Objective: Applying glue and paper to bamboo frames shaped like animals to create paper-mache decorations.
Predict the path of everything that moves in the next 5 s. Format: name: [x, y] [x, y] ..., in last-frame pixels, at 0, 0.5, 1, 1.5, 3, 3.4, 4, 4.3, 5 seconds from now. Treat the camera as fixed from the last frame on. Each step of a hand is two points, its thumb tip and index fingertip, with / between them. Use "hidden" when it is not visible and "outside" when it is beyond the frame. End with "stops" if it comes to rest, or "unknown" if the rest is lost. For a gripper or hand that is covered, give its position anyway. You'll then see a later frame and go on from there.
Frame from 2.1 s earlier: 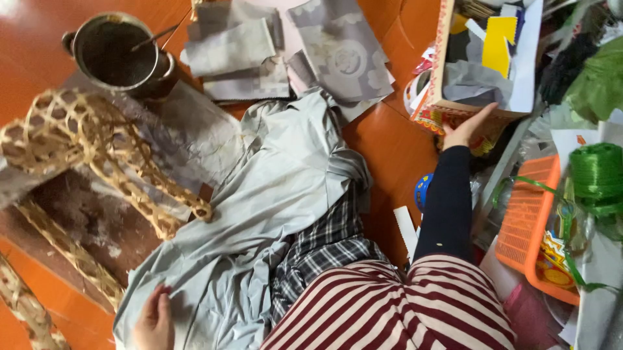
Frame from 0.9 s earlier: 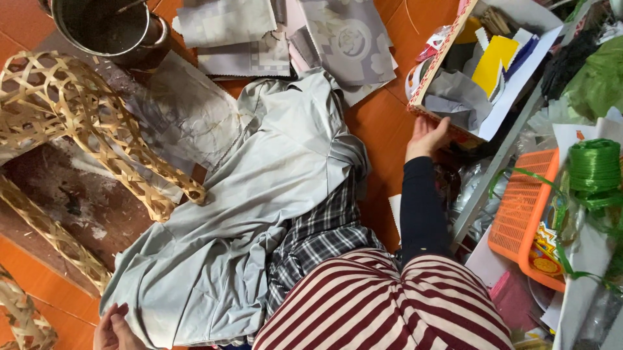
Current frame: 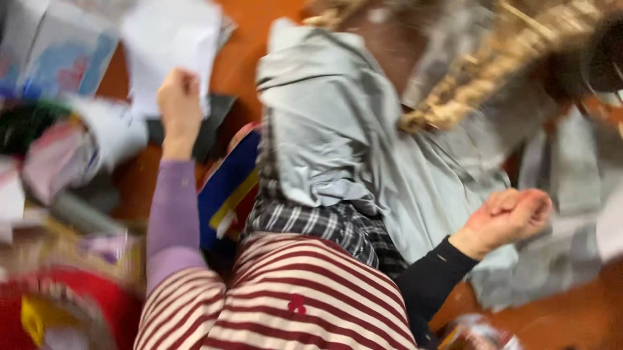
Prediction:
white paper sheet with handwriting: [170, 49] [152, 83] [155, 85] [307, 114] [455, 105] [445, 98] [445, 88] [458, 87] [471, 83]
left hand: [194, 79]/[191, 80] [195, 118]/[184, 109] [178, 110]/[174, 108] [328, 191]/[335, 175] [539, 30]/[490, 48] [528, 33]/[489, 52] [488, 77]/[485, 45] [485, 80]/[493, 44] [478, 95]/[492, 56]
right hand: [542, 193]/[523, 206] [484, 156]/[478, 163] [455, 158]/[450, 163] [335, 135]/[338, 135] [566, 35]/[538, 59] [503, 56]/[526, 59] [523, 59]/[501, 51] [505, 56]/[481, 59] [441, 127]/[438, 113]

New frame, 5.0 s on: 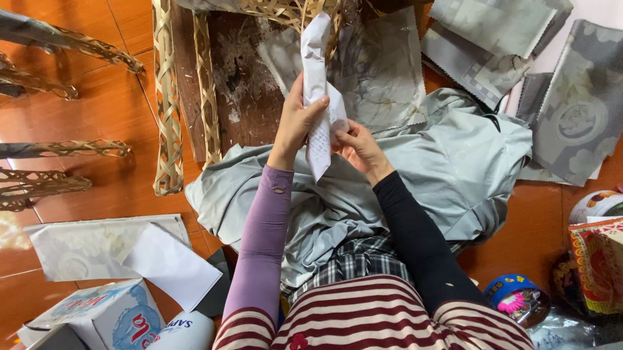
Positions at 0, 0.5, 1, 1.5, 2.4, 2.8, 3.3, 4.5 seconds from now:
white paper sheet with handwriting: [317, 95] [316, 98] [315, 88] [309, 77] [309, 65] [310, 68] [309, 70] [303, 63]
woven bamboo animal frame: [243, 12] [243, 12] [243, 12] [243, 12] [243, 12] [243, 12] [243, 12] [176, 69]
left hand: [327, 99]/[314, 66] [325, 99]/[324, 88] [321, 107]/[326, 97] [310, 76]/[319, 81] [314, 79]/[316, 79] [313, 84]/[317, 86] [312, 85]/[317, 88] [304, 80]/[315, 91]
right hand: [336, 133]/[327, 124] [320, 130]/[331, 118] [312, 135]/[315, 129] [302, 170]/[313, 149] [318, 129]/[319, 135] [314, 133]/[309, 137] [315, 138]/[308, 138] [359, 139]/[355, 119]

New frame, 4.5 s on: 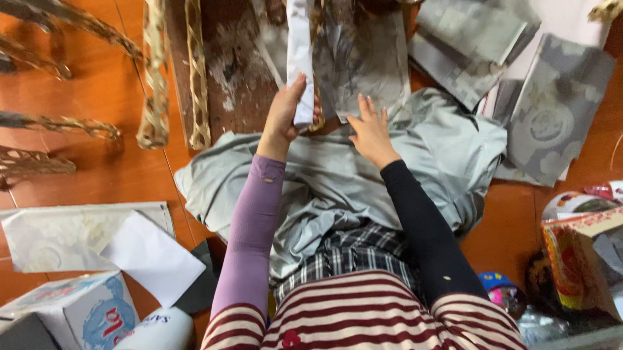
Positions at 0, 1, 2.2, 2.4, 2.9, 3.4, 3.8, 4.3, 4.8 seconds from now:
white paper sheet with handwriting: [300, 58] hidden [315, 117] [317, 112] [319, 114] [315, 110] [300, 121] [289, 120] [284, 120]
pale grey floral paper sheet: [370, 66] [292, 63] [281, 21] [293, 22] [296, 11] [295, 19] [279, 36] [274, 25] [285, 18]
woven bamboo animal frame: [175, 58] outside outside outside outside outside outside outside outside
left hand: [301, 75]/[310, 87] [269, 78]/[280, 53] [297, 82]/[310, 67] [299, 82]/[317, 82] [300, 80]/[316, 79] [270, 66]/[291, 55] [241, 44]/[233, 33] outside [296, 5]/outside
right hand: [351, 137]/[348, 118] outside [275, 46]/[277, 19] outside outside outside outside [291, 4]/[275, 13] [324, 27]/[298, 27]

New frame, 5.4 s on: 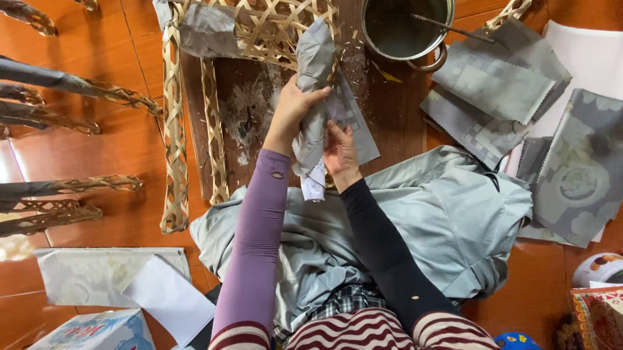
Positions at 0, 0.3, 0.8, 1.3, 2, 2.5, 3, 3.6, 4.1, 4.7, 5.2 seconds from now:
white paper sheet with handwriting: [312, 185] [312, 183] [315, 190] [325, 185] [353, 136] [380, 131] stops
pale grey floral paper sheet: [313, 97] [313, 95] [312, 108] [311, 93] [326, 103] stops
grey paper sheet with square pattern: [354, 126] [354, 126] [354, 126] [354, 126] [354, 126] [325, 130] [333, 127] [329, 128] stops
woven bamboo animal frame: [243, 31] [242, 30] [246, 37] [249, 43] [257, 51] [270, 21] stops
thin glue brush: [452, 28] [452, 28] [452, 28] [452, 28] [452, 28] [433, 32] [393, 68] [339, 107] [303, 133] [383, 173] [339, 183]
left hand: [327, 89]/[318, 73] [318, 74]/[307, 68] [316, 153]/[327, 149] [335, 152]/[331, 132] [212, 179]/[213, 162] [324, 170]/[306, 164] [323, 164]/[319, 165] [326, 162]/[326, 162] stops
right hand: [331, 120]/[328, 109] [310, 120]/[314, 109] [311, 126]/[298, 104] [299, 92]/[344, 60] [356, 140]/[355, 114] [451, 40]/[452, 12] [401, 99]/[401, 92] [395, 205]/[381, 176] [329, 156]/[315, 137] [402, 205]/[393, 192] [367, 210]/[359, 193]

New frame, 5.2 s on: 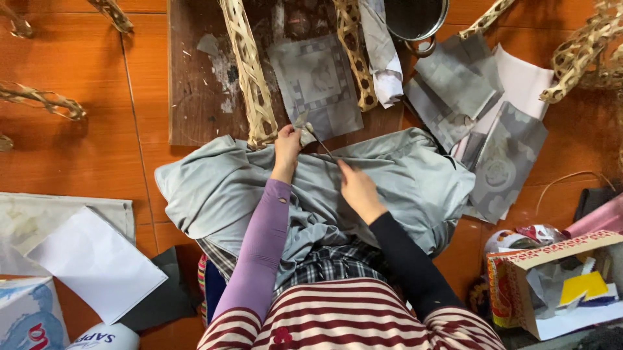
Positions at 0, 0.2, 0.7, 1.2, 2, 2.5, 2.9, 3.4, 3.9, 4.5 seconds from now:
grey paper sheet with square pattern: [314, 87] [316, 87] [311, 82] [315, 83] [318, 74] [322, 68] [353, 130] [442, 269] [236, 106] [242, 76]
woven bamboo animal frame: [248, 63] [248, 63] [248, 63] [248, 63] [248, 63] outside outside outside [277, 2] [277, 2]
thin glue brush: [322, 144] [358, 120] [326, 69] [325, 147] [421, 39] stops
left hand: [299, 128]/[302, 124] [298, 127]/[298, 123] [295, 125]/[297, 123] [296, 123]/[300, 120] [302, 119]/[300, 115] [231, 112]/[253, 100] [284, 49]/[292, 58] [366, 134]/[369, 120] [174, 82]/[177, 69] [232, 45]/[220, 18]
right hand: [346, 174]/[340, 157] [371, 152]/[368, 134] [330, 99]/[330, 81] [348, 172]/[345, 158] [334, 123]/[336, 110] [337, 93]/[331, 82] [376, 134]/[378, 123] [372, 198]/[378, 193] [212, 27]/[228, 30] [213, 33]/[206, 9]

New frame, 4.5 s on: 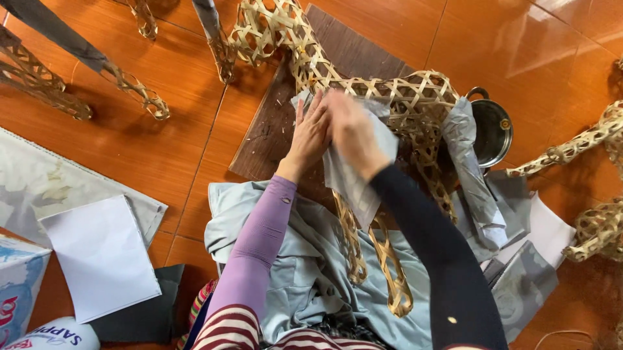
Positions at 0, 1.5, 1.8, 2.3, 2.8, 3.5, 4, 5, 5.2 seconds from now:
grey paper sheet with square pattern: [358, 160] [333, 161] [336, 162] [335, 145] [336, 139] [329, 145] [343, 117] stops
woven bamboo animal frame: [380, 102] [383, 106] [391, 106] [386, 109] [384, 105] [380, 103] [408, 107] [381, 71] [401, 67]
left hand: [334, 121]/[335, 99] [345, 141]/[322, 116] [347, 140]/[326, 115] [339, 142]/[320, 128] [350, 182]/[365, 176] [345, 116]/[340, 127] [342, 156]/[328, 145] [365, 151]/[363, 140] [333, 154]/[343, 156]
right hand: [330, 110]/[333, 92] [393, 188]/[367, 201] [380, 179]/[340, 166] [359, 167]/[359, 140] [337, 186]/[341, 171] [354, 197]/[347, 187] [406, 227]/[376, 204] [472, 274]/[471, 278] [496, 301]/[497, 306]

